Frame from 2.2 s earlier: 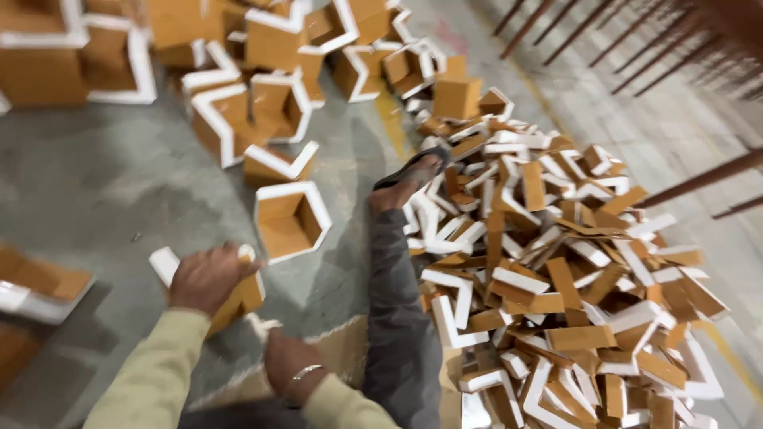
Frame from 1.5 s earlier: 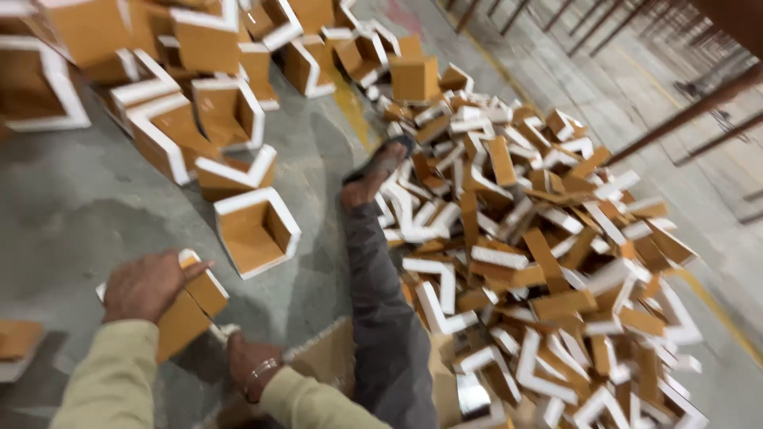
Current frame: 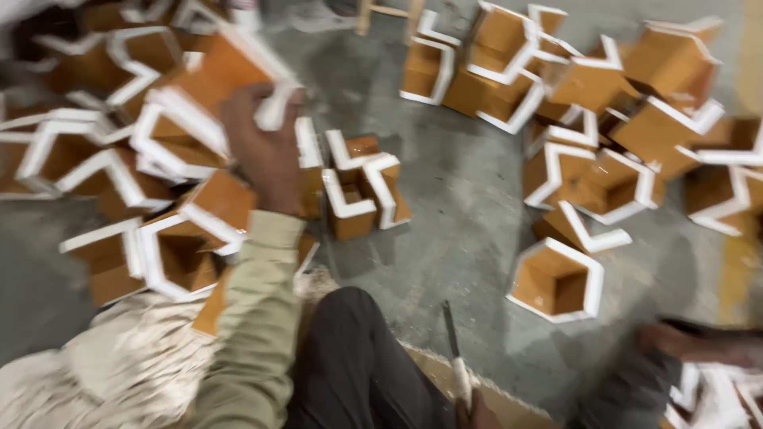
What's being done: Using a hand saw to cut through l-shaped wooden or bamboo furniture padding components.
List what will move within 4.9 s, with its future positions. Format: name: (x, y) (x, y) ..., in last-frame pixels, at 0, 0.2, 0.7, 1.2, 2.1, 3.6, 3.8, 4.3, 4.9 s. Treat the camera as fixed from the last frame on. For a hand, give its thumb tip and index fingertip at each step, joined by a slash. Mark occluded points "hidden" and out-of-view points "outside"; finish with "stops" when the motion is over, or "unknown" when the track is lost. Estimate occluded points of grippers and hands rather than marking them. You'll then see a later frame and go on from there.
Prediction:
hand saw with white handle: hidden (461, 349) (566, 352) (543, 335) (497, 290) (496, 267) (495, 256) (494, 272) (490, 275)
orange-brown foam-lined corner pad: (232, 83) (238, 135) hidden hidden hidden hidden hidden hidden hidden
brown foam-lined corner pad: (554, 281) (554, 281) (566, 279) (522, 280) (474, 278) stops
left hand: (306, 101)/(281, 97) (406, 154)/(394, 151) (550, 264)/(550, 232) (537, 260)/(535, 244) (468, 258)/(480, 244) (477, 253)/(480, 251) stops

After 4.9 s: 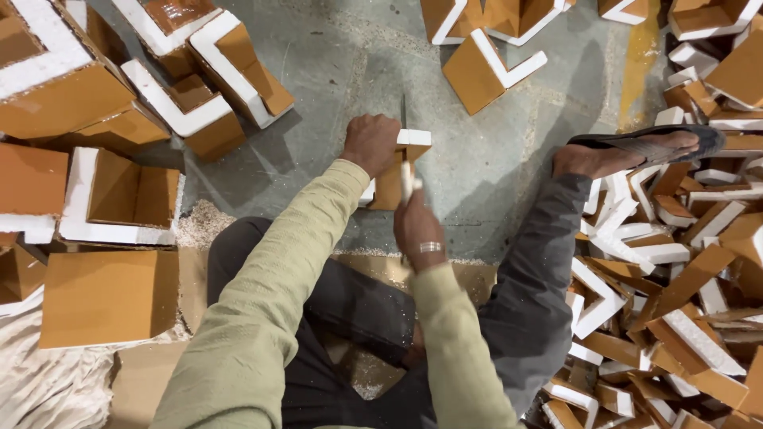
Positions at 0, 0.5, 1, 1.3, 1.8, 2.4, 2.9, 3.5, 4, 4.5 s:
hand saw with white handle: (405, 161) (405, 183) (404, 191) (398, 163) (397, 175) (398, 211) (403, 206) (397, 218) stops
right hand: (404, 202)/(413, 200) (404, 217)/(414, 215) (404, 231)/(416, 225) (399, 198)/(408, 196) (398, 206)/(406, 201) (392, 246)/(406, 242) (401, 242)/(415, 239) (394, 255)/(406, 253) stops

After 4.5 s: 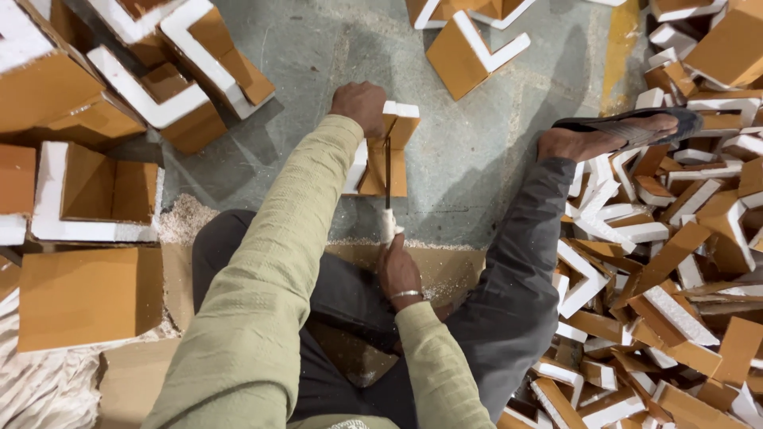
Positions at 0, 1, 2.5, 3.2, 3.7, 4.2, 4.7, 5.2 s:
hand saw with white handle: (387, 205) (397, 179) (393, 160) (386, 160) (384, 167) (384, 186) (390, 213) (401, 224)
brown foam-lined corner pad: (376, 150) (365, 145) (366, 131) (362, 131) (365, 133) (369, 129) (369, 172) (373, 156)
left hand: (372, 129)/(371, 116) (368, 171)/(370, 154) (386, 160)/(379, 152) (379, 155)/(377, 150) (380, 159)/(379, 152) (378, 158)/(380, 151) (392, 193)/(377, 157) (432, 164)/(401, 136)
right hand: (384, 243)/(396, 240) (397, 227)/(410, 222) (395, 204)/(406, 202) (392, 202)/(400, 200) (385, 203)/(395, 202) (383, 224)/(394, 217) (392, 235)/(404, 234) (405, 259)/(416, 254)

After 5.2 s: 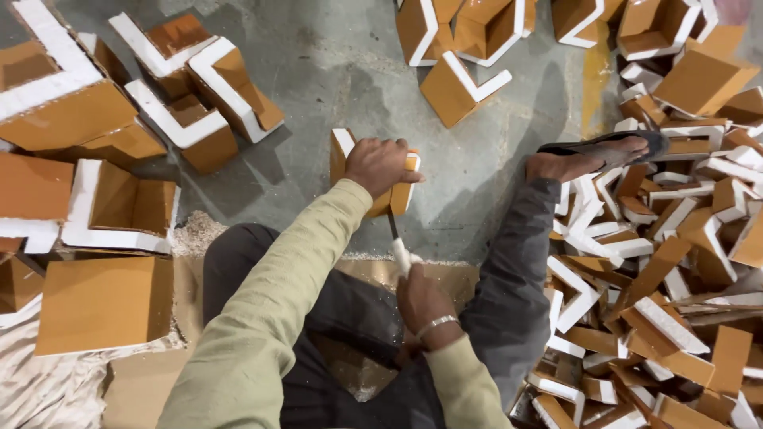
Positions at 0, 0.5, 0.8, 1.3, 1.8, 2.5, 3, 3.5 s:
hand saw with white handle: (397, 238) (396, 240) (387, 210) (387, 253) (367, 235) (388, 254) (401, 234) (485, 122)
brown foam-lined corner pad: (367, 175) (371, 179) (365, 170) (361, 163) (652, 296) outside outside outside
L-shaped padding offcut: (405, 182) (405, 184) (402, 168) (400, 135) outside hidden hidden hidden
left hand: (423, 180)/(393, 156) (426, 176)/(395, 156) (418, 171)/(391, 153) (404, 128)/(379, 123) (716, 316)/(695, 256) (129, 11)/(70, 10) (75, 71)/(26, 52) (351, 183)/(343, 156)
right hand: (402, 272)/(413, 267) (402, 268)/(410, 265) (393, 239)/(397, 239) (398, 297)/(404, 292) (385, 296)/(384, 284) (403, 292)/(411, 274) (405, 280)/(421, 265) (468, 168)/(478, 161)

